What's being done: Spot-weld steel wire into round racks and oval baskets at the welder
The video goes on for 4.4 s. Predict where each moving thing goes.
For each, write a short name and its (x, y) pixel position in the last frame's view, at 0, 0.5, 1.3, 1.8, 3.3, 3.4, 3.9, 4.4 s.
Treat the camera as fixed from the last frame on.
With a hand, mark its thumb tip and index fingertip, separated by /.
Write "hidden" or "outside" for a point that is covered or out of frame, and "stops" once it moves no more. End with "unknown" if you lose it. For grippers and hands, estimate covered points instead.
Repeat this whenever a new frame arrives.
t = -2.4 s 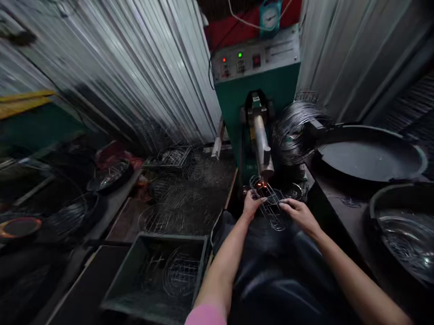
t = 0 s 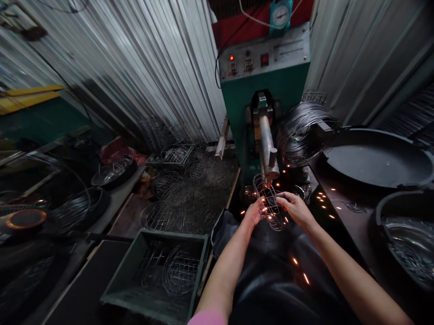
right hand: (276, 198)/(274, 199) (283, 215)/(282, 216) (280, 206)/(278, 207) (280, 205)/(279, 206) (279, 197)/(279, 201) (283, 205)/(281, 207) (278, 195)/(277, 199) (283, 207)/(282, 209)

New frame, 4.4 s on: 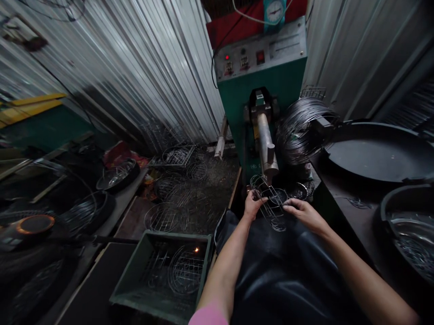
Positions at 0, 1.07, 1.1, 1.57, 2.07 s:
right hand: (284, 207)/(283, 208) (280, 197)/(281, 201) (279, 197)/(280, 200) (282, 200)/(280, 200) (277, 193)/(277, 193)

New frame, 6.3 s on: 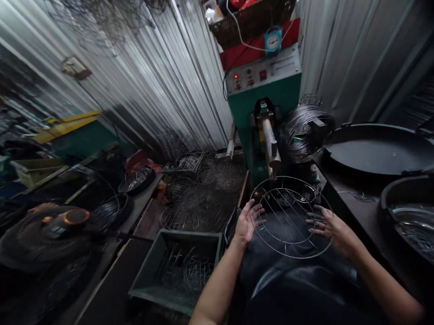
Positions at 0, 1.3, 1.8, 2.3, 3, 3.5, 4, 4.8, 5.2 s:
round wire rack with crossbars: (290, 217) (288, 234) (283, 237) (282, 240) (283, 236) (282, 233) (284, 236) (285, 240) (284, 240)
single steel wire ring: hidden hidden (355, 170) (341, 171) (350, 149) (355, 147) (360, 145) (373, 143) (365, 141)
left hand: (248, 204)/(255, 201) (259, 219)/(258, 216) (257, 223)/(257, 223) (261, 224)/(255, 214) (258, 224)/(252, 210) (259, 223)/(253, 210) (256, 214)/(252, 207) (257, 217)/(255, 209) (256, 217)/(254, 210)

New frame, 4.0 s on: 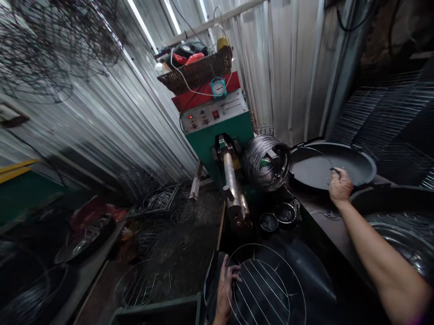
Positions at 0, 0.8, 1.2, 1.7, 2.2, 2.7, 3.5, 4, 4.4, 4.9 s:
round wire rack with crossbars: (265, 291) (265, 300) (264, 300) (267, 300) (254, 275) (251, 298) (241, 294) (252, 297) (247, 297) (257, 285)
single steel wire ring: (311, 168) (318, 170) (312, 169) hidden hidden hidden (239, 278) (247, 274) (244, 281) (254, 270)
left hand: (228, 267)/(226, 255) (228, 275)/(228, 259) (227, 276)/(227, 260) (229, 276)/(228, 262) (214, 270)/(217, 258) (214, 298)/(218, 280) (213, 285)/(219, 280) (217, 274)/(222, 276) (243, 311)/(224, 273) (246, 289)/(242, 271)
right hand: (334, 171)/(330, 168) (345, 177)/(340, 172) (346, 183)/(337, 180) (322, 258)/(314, 261) unknown

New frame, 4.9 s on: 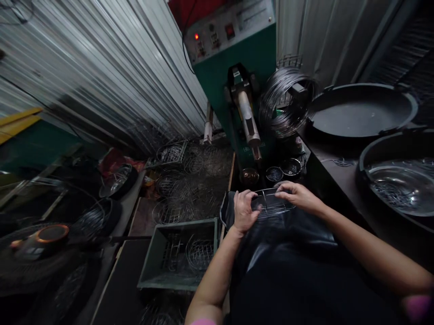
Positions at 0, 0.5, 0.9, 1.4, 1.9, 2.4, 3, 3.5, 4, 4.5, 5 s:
round wire rack with crossbars: (270, 203) (265, 180) (264, 172) (261, 167) (261, 165) (262, 165) (261, 164) (261, 164) (265, 167) (263, 170) (269, 171)
single steel wire ring: (269, 194) (264, 173) (263, 165) (260, 161) (260, 159) (260, 159) (260, 159) (260, 159) (264, 161) (262, 165) (269, 165)
left hand: (260, 206)/(258, 195) (256, 186)/(253, 179) (257, 176)/(254, 172) (254, 171)/(251, 168) (255, 169)/(251, 166) (253, 168)/(250, 165) (252, 168)/(250, 167) (252, 167)/(249, 165) (253, 170)/(250, 163) (290, 182)/(275, 171) (283, 179)/(277, 176)
right hand: (275, 192)/(277, 196) (271, 174)/(272, 176) (268, 164)/(270, 167) (263, 159)/(265, 162) (263, 156)/(266, 159) (262, 156)/(266, 159) (263, 158)/(266, 161) (263, 156)/(265, 159) (279, 159)/(280, 159) (283, 167)/(285, 164) (289, 167)/(288, 169)

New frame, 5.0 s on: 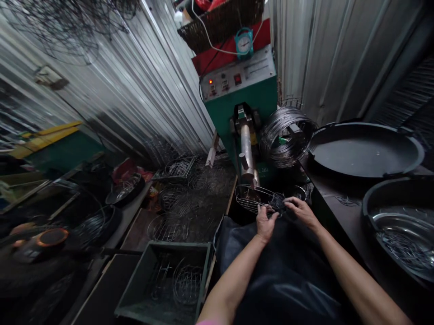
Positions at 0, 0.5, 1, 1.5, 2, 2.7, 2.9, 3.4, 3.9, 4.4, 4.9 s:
round wire rack with crossbars: (264, 202) (255, 201) (256, 200) (257, 201) (255, 201) (250, 200) (250, 201) (255, 199) (255, 197) (258, 201) (254, 198)
single steel wire ring: (265, 196) (256, 195) (256, 193) (257, 196) (255, 195) (250, 195) (251, 196) (255, 194) (256, 192) (258, 196) (254, 192)
left hand: (278, 212)/(272, 209) (264, 211)/(257, 207) (262, 208)/(256, 201) (261, 209)/(251, 202) (255, 200)/(246, 196) (240, 199)/(235, 197) (239, 198)/(236, 198) (240, 195)/(239, 197) (268, 214)/(255, 204) (265, 208)/(257, 204) (258, 200)/(253, 199)
right hand: (284, 202)/(284, 203) (267, 198)/(271, 204) (263, 193)/(268, 199) (273, 204)/(274, 204) (263, 190)/(267, 195) (264, 200)/(268, 201) (264, 197)/(265, 198) (259, 191)/(262, 192) (279, 205)/(280, 203) (270, 202)/(268, 201) (263, 194)/(262, 194)

